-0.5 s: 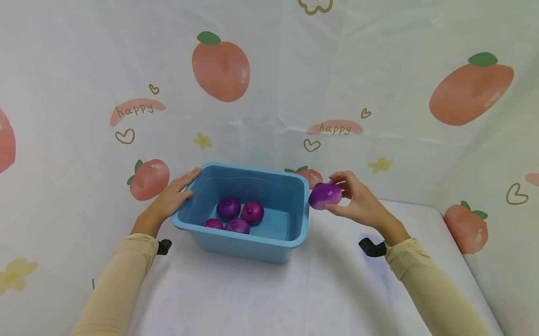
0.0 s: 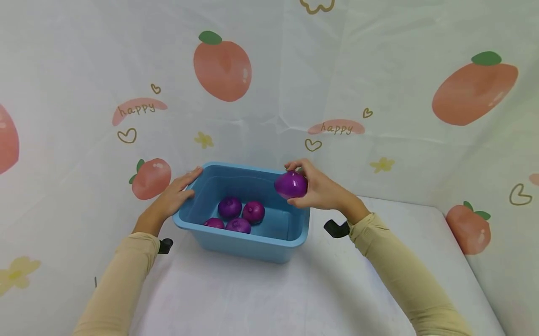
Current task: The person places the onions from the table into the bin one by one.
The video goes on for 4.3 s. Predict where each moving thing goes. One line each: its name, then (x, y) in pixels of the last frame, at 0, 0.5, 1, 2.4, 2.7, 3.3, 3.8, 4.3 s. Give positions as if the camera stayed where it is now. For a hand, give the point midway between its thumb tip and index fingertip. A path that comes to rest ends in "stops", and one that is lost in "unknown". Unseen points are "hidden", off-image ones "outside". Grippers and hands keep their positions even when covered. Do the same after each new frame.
purple onion: (291, 186) (260, 177) (235, 187) (236, 199) (241, 206) (251, 220) (276, 234) (276, 234)
right hand: (287, 187) (248, 179) (221, 186) (231, 198) (235, 206) (241, 216) (239, 213) (248, 195)

